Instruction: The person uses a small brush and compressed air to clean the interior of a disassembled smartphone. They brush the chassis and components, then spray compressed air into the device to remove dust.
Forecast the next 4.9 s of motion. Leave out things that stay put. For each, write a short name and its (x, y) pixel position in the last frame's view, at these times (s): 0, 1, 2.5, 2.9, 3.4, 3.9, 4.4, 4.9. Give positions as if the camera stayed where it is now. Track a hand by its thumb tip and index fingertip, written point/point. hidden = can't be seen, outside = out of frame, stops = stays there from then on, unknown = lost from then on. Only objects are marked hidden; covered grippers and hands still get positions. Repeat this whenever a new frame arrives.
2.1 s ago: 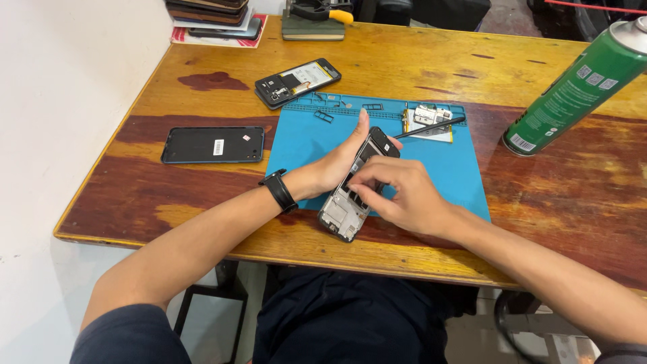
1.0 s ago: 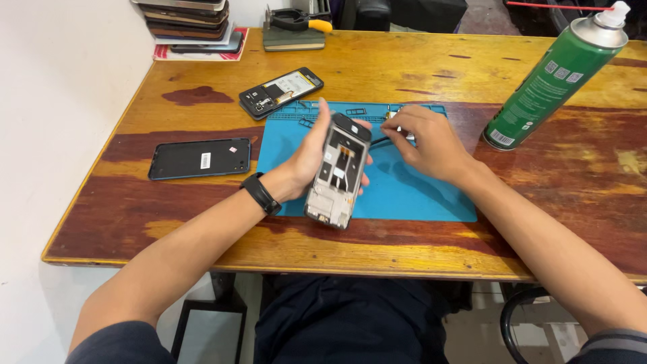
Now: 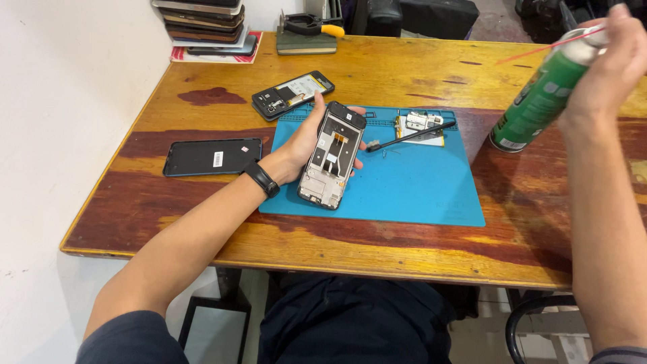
green spray can: (544, 93) (456, 117) (531, 86) (539, 84) stops
small black brush: (410, 136) (410, 136) (410, 136) (388, 139) (391, 157) (385, 168) (391, 139) (385, 154)
left hand: (318, 90)/(366, 113) (320, 90)/(368, 117) (322, 92)/(366, 124) (328, 94)/(376, 135) (329, 94)/(375, 134) (338, 95)/(375, 132) stops
right hand: (619, 21)/(583, 44) (426, 105)/(438, 95) (584, 41)/(613, 17) (407, 142)/(400, 122) (388, 168)/(382, 159) (383, 177)/(376, 166) (388, 150)/(382, 140) (389, 158)/(384, 151)

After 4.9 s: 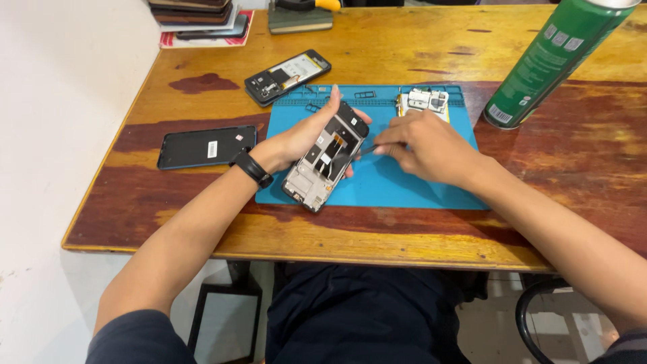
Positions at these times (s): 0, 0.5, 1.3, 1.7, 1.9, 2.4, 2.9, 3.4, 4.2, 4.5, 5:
small black brush: (372, 149) (379, 132) (382, 131) (379, 137) (361, 158) (379, 133) (357, 154) (361, 153) (369, 135) (367, 142) (370, 142)
left hand: (333, 87)/(369, 124) (332, 87)/(369, 121) (327, 88)/(367, 127) (330, 90)/(369, 125) (331, 91)/(370, 128) (328, 91)/(368, 125) (328, 91)/(371, 127) (334, 93)/(368, 128) (331, 146)/(364, 121) stops
right hand: (388, 147)/(383, 140) (389, 139)/(381, 132) (392, 135)/(385, 126) (391, 142)/(381, 131) (384, 160)/(373, 152) (390, 137)/(383, 129) (383, 150)/(369, 141) (379, 156)/(369, 147) (384, 141)/(377, 131) (385, 147)/(376, 137) (380, 143)/(372, 135)

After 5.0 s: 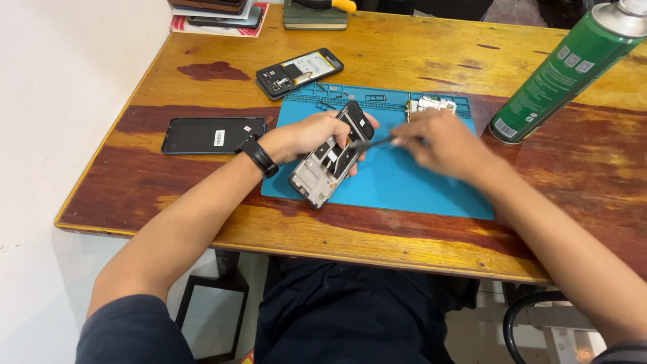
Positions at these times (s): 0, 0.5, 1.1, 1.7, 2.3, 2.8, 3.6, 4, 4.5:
small black brush: (388, 141) (380, 154) (396, 134) (384, 142) (372, 157) (373, 151) (383, 126) (386, 130) (371, 157)
right hand: (392, 144)/(385, 135) (394, 154)/(388, 143) (402, 141)/(396, 131) (391, 148)/(384, 137) (382, 161)/(373, 152) (381, 158)/(376, 149) (393, 132)/(391, 124) (391, 141)/(390, 135) (376, 157)/(386, 153)

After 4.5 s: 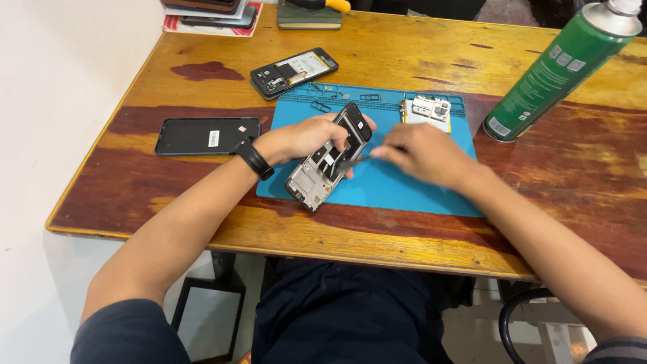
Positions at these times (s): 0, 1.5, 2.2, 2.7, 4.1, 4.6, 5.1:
small black brush: (369, 157) (379, 137) (370, 146) (378, 138) (366, 160) (356, 161) (360, 158)
left hand: (344, 146)/(375, 129) (340, 144)/(372, 127) (344, 144)/(374, 128) (342, 143)/(373, 128) (348, 144)/(369, 129) (339, 142)/(337, 104) (345, 146)/(341, 107)
right hand: (374, 157)/(384, 153) (383, 138)/(396, 133) (374, 149)/(385, 141) (381, 138)/(396, 134) (373, 162)/(385, 153) (366, 163)/(378, 153) (369, 158)/(383, 151)

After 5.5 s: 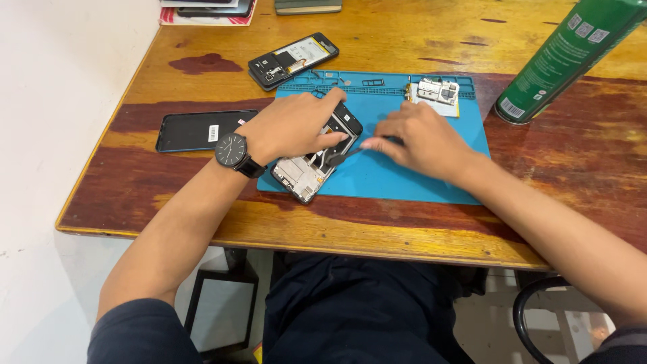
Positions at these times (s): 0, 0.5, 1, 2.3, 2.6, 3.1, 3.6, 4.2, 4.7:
disassembled phone chassis: (317, 154) (319, 153) (318, 154) (319, 154) (320, 152) (324, 152) (326, 153) (325, 151) (297, 91)
small black brush: (360, 150) (373, 134) (377, 136) (363, 150) (378, 128) (381, 125) (374, 118) (379, 123) (426, 88)
left hand: (340, 138)/(336, 99) (337, 137)/(325, 125) (340, 141)/(328, 116) (340, 139)/(323, 113) (340, 139)/(322, 115) (329, 150)/(334, 99) (337, 149)/(344, 96) (338, 146)/(352, 94) (309, 77)/(301, 42)
right hand: (368, 149)/(382, 139) (374, 135)/(380, 122) (378, 135)/(389, 124) (368, 151)/(380, 143) (379, 128)/(391, 123) (389, 124)/(411, 115) (382, 121)/(402, 121) (387, 127)/(410, 126) (436, 89)/(433, 84)

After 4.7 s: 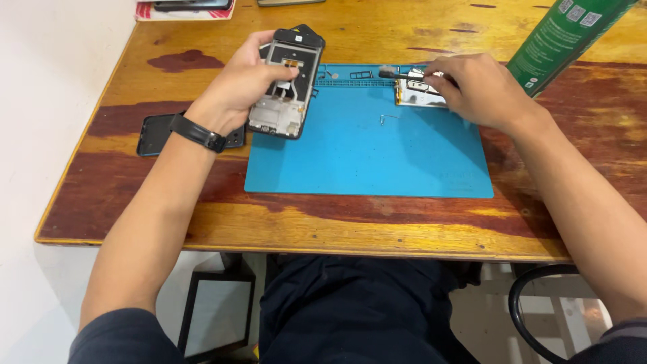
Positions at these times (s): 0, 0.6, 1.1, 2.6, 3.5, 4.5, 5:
disassembled phone chassis: (285, 85) (298, 120) (306, 121) stops
small black brush: (420, 78) (432, 75) (381, 106) (427, 109) (432, 96) (432, 102) (440, 97)
left hand: (296, 69)/(288, 33) (321, 98)/(310, 63) (326, 102)/(314, 71) (328, 106)/(318, 74) (332, 105)/(321, 73) stops
right hand: (430, 79)/(427, 74) (443, 79)/(429, 65) (395, 118)/(395, 105) (439, 107)/(418, 99) (444, 99)/(420, 88) (452, 112)/(424, 102) (454, 101)/(430, 90)

